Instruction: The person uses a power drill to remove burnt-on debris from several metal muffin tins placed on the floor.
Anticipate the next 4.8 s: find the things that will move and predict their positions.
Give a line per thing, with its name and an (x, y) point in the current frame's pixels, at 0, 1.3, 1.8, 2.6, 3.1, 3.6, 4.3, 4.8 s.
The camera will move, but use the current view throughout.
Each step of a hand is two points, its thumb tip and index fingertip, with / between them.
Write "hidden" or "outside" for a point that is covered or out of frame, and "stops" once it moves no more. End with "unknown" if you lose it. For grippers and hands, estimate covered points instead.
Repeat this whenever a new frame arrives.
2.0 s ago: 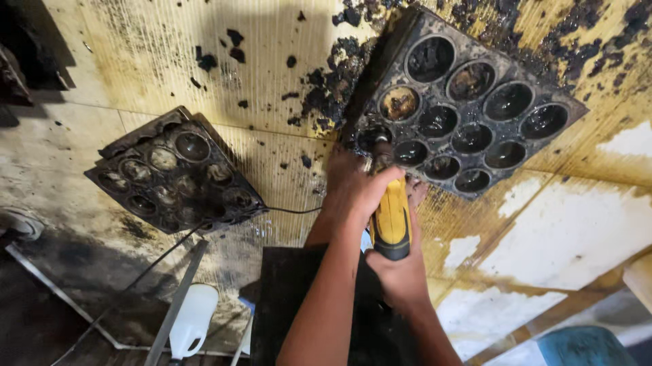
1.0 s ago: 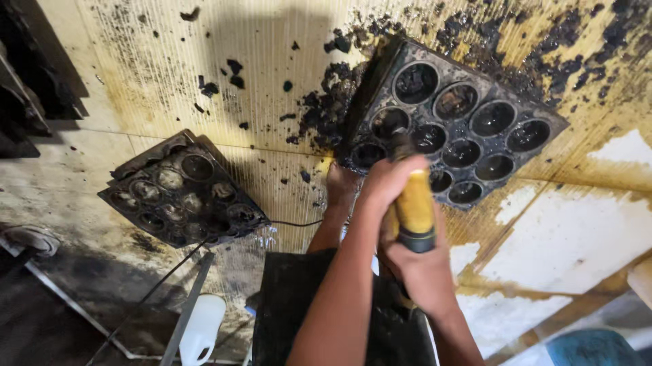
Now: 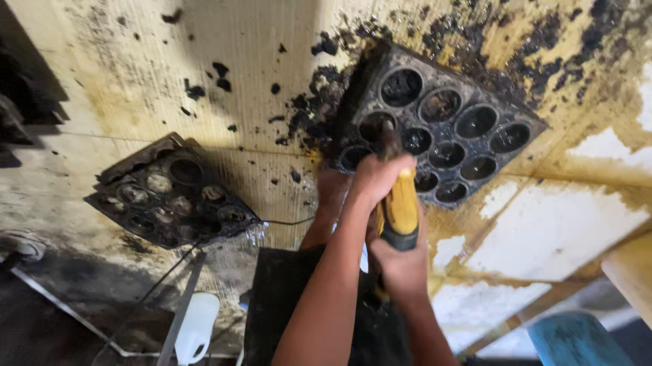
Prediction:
yellow and black power drill: (399, 201) (398, 208) (433, 220) (430, 213) (417, 223) (445, 236) (465, 253) (484, 239)
dark twelve-cup muffin tin: (438, 126) (438, 126) (436, 129) (436, 134) (435, 134) (427, 136) (430, 134) (420, 132)
left hand: (407, 157)/(395, 170) (406, 165)/(390, 175) (444, 179)/(432, 189) (435, 175)/(418, 184) (430, 185)/(419, 194) (466, 195)/(449, 199) (475, 210)/(451, 220) (503, 206)/(463, 204)
right hand: (378, 233)/(400, 199) (376, 251)/(400, 208) (411, 260)/(437, 216) (406, 252)/(419, 221) (404, 267)/(426, 221) (429, 268)/(457, 227) (451, 294)/(470, 254) (460, 274)/(456, 269)

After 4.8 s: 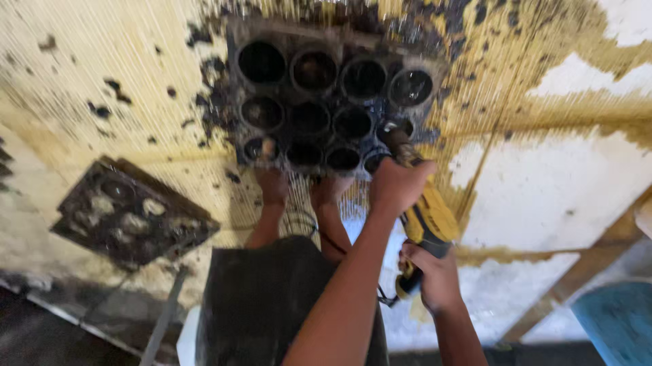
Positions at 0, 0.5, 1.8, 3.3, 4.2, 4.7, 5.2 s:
yellow and black power drill: (426, 208) (424, 210) (465, 166) (421, 156) (401, 179) (361, 149) (378, 146)
dark twelve-cup muffin tin: (333, 104) (333, 102) (333, 102) (335, 98) (330, 94) (325, 91) (326, 89)
left hand: (433, 168)/(401, 173) (433, 166)/(408, 181) (471, 112)/(438, 134) (423, 95)/(402, 124) (395, 115)/(386, 133) (360, 94)/(351, 126) (368, 86)/(357, 119)
right hand: (405, 251)/(402, 247) (405, 250)/(411, 242) (456, 208)/(451, 203) (403, 198)/(397, 201) (380, 232)/(383, 219) (340, 198)/(341, 196) (361, 187)/(363, 186)

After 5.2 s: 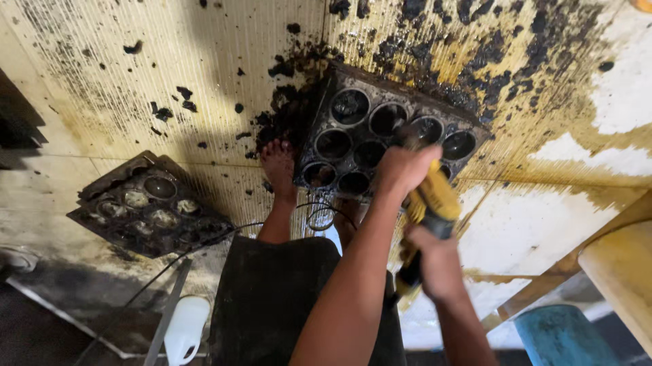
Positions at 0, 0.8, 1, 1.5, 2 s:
yellow and black power drill: (431, 195) (431, 193) (434, 201) (385, 178) (382, 177)
left hand: (433, 146)/(407, 164) (435, 152)/(405, 165) (435, 150)/(411, 166) (389, 141)/(380, 156) (386, 134)/(371, 155)
right hand: (415, 228)/(414, 226) (413, 230)/(409, 229) (413, 239)/(405, 242) (363, 225)/(373, 211) (364, 219)/(366, 215)

